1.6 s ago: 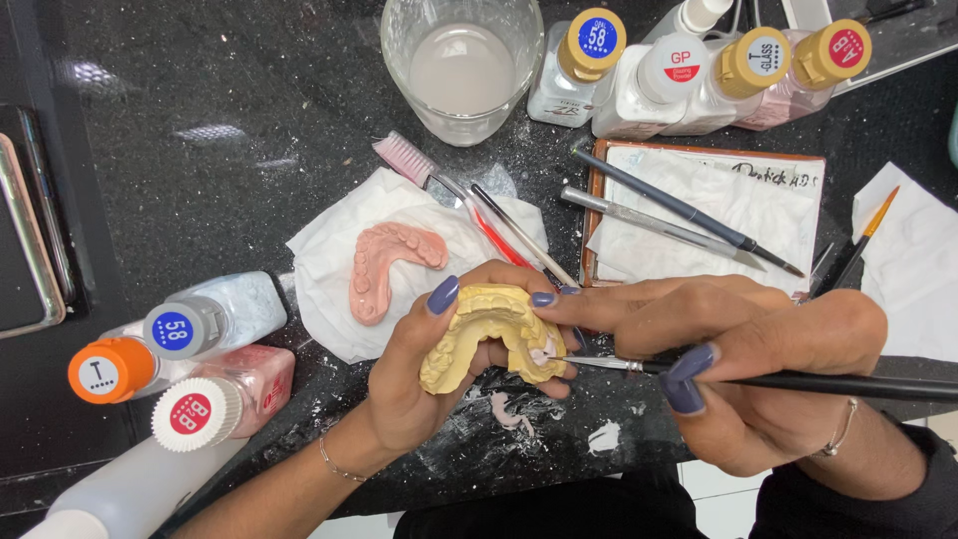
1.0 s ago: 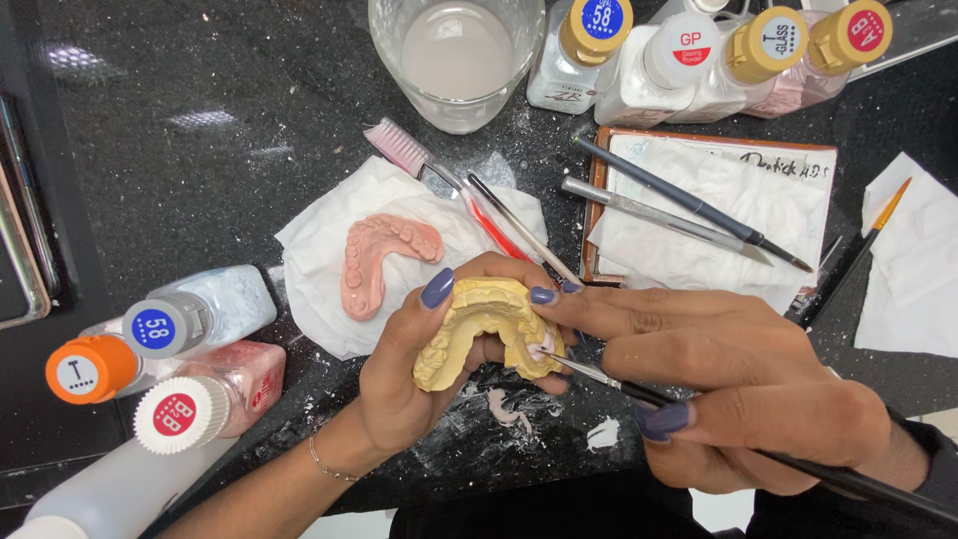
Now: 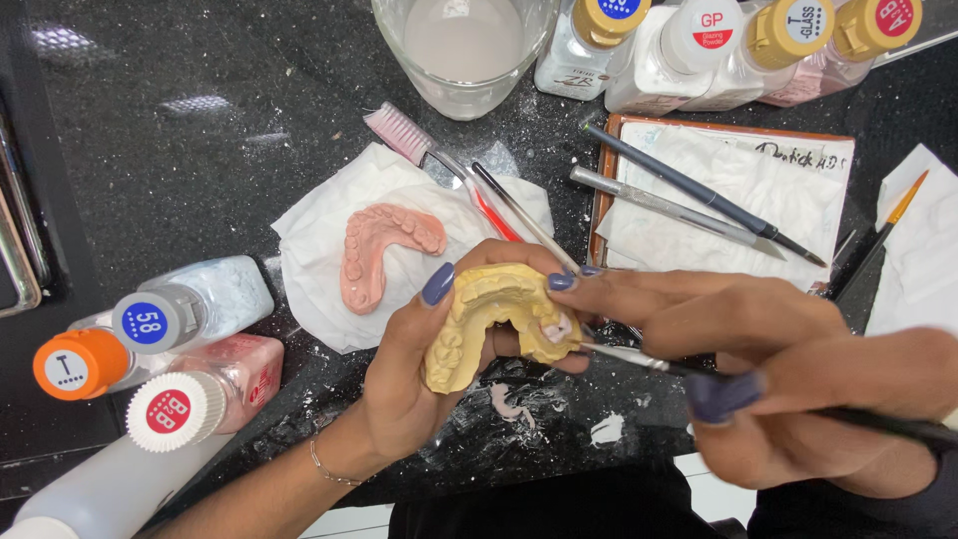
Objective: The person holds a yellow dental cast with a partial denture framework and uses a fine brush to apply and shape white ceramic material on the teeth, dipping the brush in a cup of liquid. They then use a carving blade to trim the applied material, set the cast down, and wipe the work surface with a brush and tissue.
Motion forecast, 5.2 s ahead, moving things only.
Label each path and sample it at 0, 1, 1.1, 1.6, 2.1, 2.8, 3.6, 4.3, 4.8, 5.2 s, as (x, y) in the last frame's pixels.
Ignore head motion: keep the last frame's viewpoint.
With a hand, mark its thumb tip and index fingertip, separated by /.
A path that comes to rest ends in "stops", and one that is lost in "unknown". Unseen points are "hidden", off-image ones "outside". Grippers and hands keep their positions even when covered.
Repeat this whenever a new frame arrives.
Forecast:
fine black-handled brush: (771, 397) (736, 342) (734, 350) (725, 381) (711, 404) (719, 415) (730, 406) (699, 424) (697, 427) (701, 432)
left hand: (437, 279)/(553, 267) (426, 330)/(498, 231) (448, 342)/(498, 232) (448, 341)/(501, 233) (451, 343)/(501, 238) (432, 334)/(495, 239) (421, 339)/(496, 242) stops
right hand: (684, 402)/(730, 355) (700, 341)/(688, 297) (685, 344)/(670, 303) (659, 372)/(665, 331) (652, 394)/(653, 354) (649, 392)/(652, 356) (645, 396)/(669, 354) (624, 400)/(638, 364) stops

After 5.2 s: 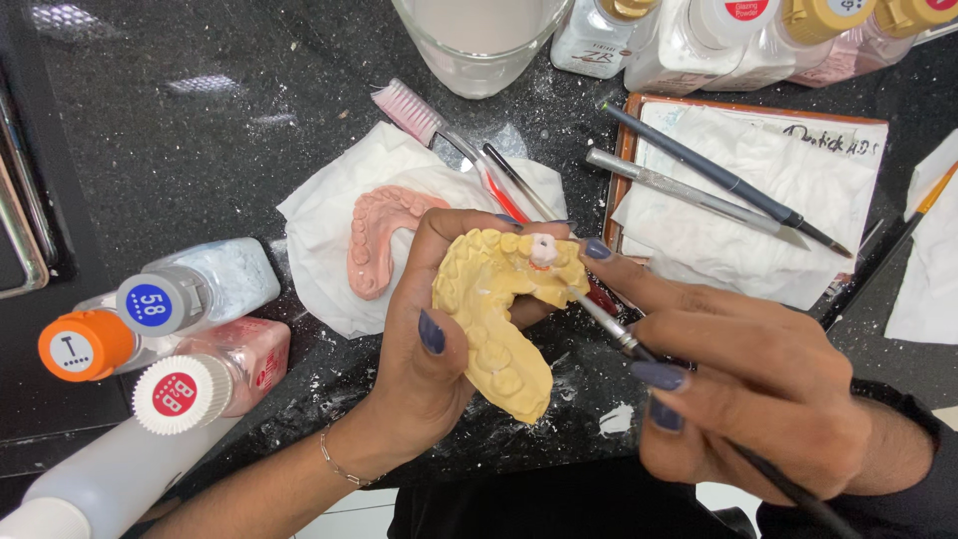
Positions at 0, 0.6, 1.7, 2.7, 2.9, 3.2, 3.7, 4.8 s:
yellow dental cast: (494, 307) (500, 317) (482, 323) (491, 336) (492, 337) (491, 341) (493, 452) (531, 471)
fine black-handled brush: (718, 428) (758, 422) (867, 511) (688, 474) (686, 470) (893, 425) (607, 389) (644, 465)
left hand: (427, 328)/(505, 231) (436, 344)/(509, 232) (400, 277)/(541, 293) (426, 288)/(556, 305) (426, 293)/(555, 309) (418, 275)/(552, 324) (442, 370)/(538, 469) (526, 355)/(604, 491)
right hand: (639, 389)/(652, 364) (669, 401)/(700, 370) (756, 440)/(736, 389) (665, 454)/(688, 430) (678, 462)/(696, 433) (755, 427)/(762, 394) (611, 383)/(654, 340) (883, 322)/(847, 276)

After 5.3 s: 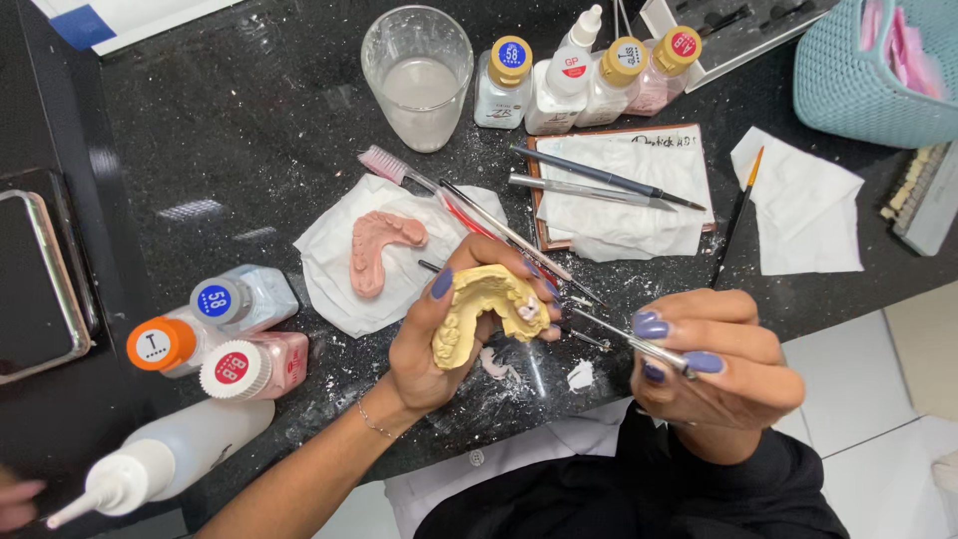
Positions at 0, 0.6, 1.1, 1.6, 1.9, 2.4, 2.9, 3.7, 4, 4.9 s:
yellow dental cast: (484, 302) (473, 292) (469, 292) (428, 265) (413, 271) (459, 311) (491, 271) (509, 287) (508, 295) (489, 275)
silver carving blade: (591, 192) (591, 192) (591, 192) (591, 192) (591, 192) (591, 192) (606, 182) (707, 332) (702, 360) (726, 344)
small pointed metal tool: (636, 343) (670, 204) hidden hidden hidden (644, 273) stops
left hand: (441, 283)/(522, 274) (413, 271)/(499, 254) (401, 254)/(496, 250) (354, 234)/(446, 234) (325, 218)/(435, 242) (397, 252)/(491, 290) (423, 224)/(514, 224) (466, 281)/(519, 244) (474, 287)/(522, 258) (446, 258)/(500, 228)
right hand: (635, 367)/(708, 358) (673, 228)/(682, 200) (632, 278)/(630, 259) (636, 291)/(629, 266) (588, 297)/(590, 272) (778, 207)/(780, 192) (653, 207)/(669, 189) (615, 312)/(626, 293) (622, 333)/(642, 314) (673, 315)/(708, 295)

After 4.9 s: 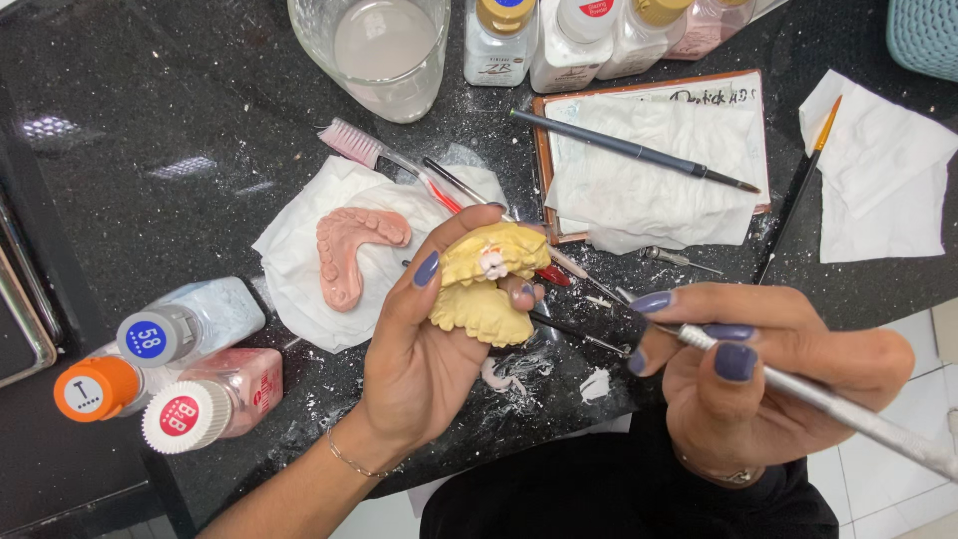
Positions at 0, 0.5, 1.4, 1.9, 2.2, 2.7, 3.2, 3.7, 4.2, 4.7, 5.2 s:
yellow dental cast: (486, 279) (496, 286) (506, 303) stops
silver carving blade: (793, 386) (768, 380) (764, 430) (740, 447) (732, 444) (727, 437) (726, 438) (723, 438) (729, 435) stops
left hand: (430, 264)/(500, 214) (437, 273)/(505, 221) (463, 310)/(519, 248) (467, 312)/(519, 249) (471, 313)/(522, 248) (471, 315)/(523, 249) (473, 313)/(525, 251) (469, 312)/(522, 249) (471, 310)/(524, 248) (471, 305)/(523, 244) (467, 302)/(523, 241)
right hand: (724, 349)/(770, 313) (671, 363)/(716, 306) (658, 394)/(669, 354) (618, 407)/(632, 373) (603, 399)/(619, 371) (608, 391)/(622, 357) (604, 389)/(620, 358) (607, 392)/(625, 358) (609, 389)/(629, 353) (614, 392)/(630, 356) (609, 389)/(621, 351)

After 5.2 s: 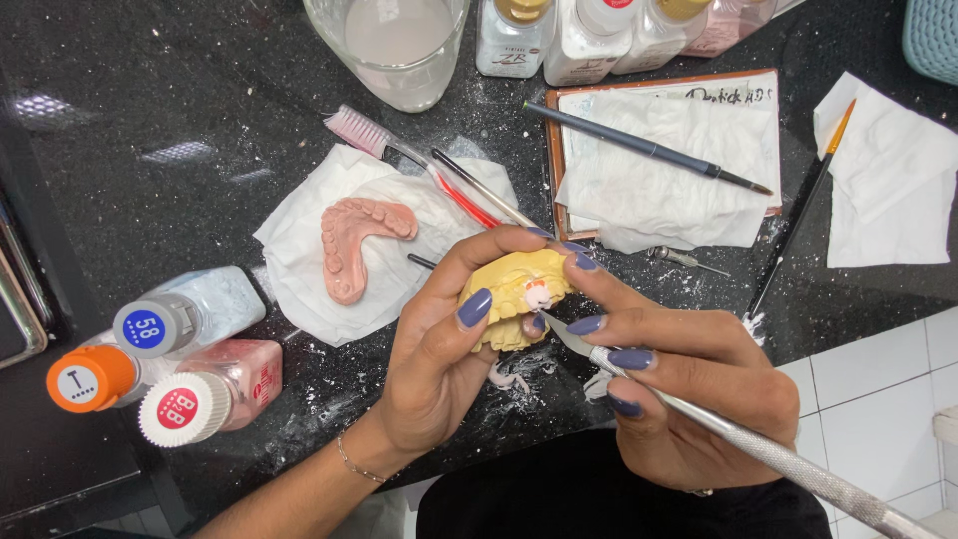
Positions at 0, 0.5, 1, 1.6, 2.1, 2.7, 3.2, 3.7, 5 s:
yellow dental cast: (512, 295) (512, 295) (514, 293) (512, 292) (512, 292) (513, 297) (514, 298) (526, 298) (430, 252)
silver carving blade: (741, 436) (728, 435) (731, 430) (731, 427) (738, 423) (749, 417) (755, 420) (908, 215) (849, 130)
left hand: (477, 300)/(532, 239) (477, 302)/(531, 241) (477, 295)/(531, 236) (473, 295)/(527, 235) (471, 295)/(529, 234) (479, 301)/(529, 240) (479, 302)/(533, 241) (476, 266)/(552, 215) (372, 215)/(481, 174)
right hand: (620, 391)/(633, 353) (610, 391)/(631, 360) (618, 381)/(635, 348) (615, 378)/(628, 345) (625, 378)/(638, 337) (658, 393)/(664, 338) (666, 396)/(662, 350) (895, 195)/(867, 246) (712, 296)/(714, 265)

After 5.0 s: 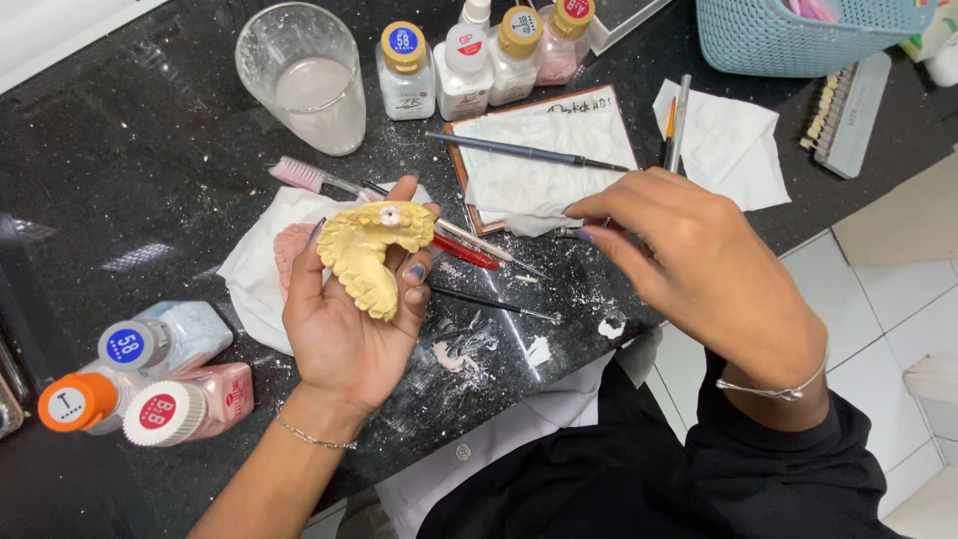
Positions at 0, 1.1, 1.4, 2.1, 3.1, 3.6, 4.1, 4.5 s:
yellow dental cast: (370, 252) (364, 257) (362, 246) (430, 282) (365, 259) (372, 266) (351, 244) (401, 230)
fine black-handled brush: (467, 296) (516, 44) (571, 94) (653, 170) (535, 165) (621, 194) (609, 294) (578, 247)
left hand: (315, 223)/(403, 185) (300, 221)/(387, 207) (309, 206)/(396, 185) (381, 223)/(495, 271) (283, 225)/(426, 244) (293, 225)/(442, 255) (279, 208)/(416, 225) (335, 204)/(436, 191)
right hand: (586, 235)/(580, 211) (540, 76)/(541, 50) unknown

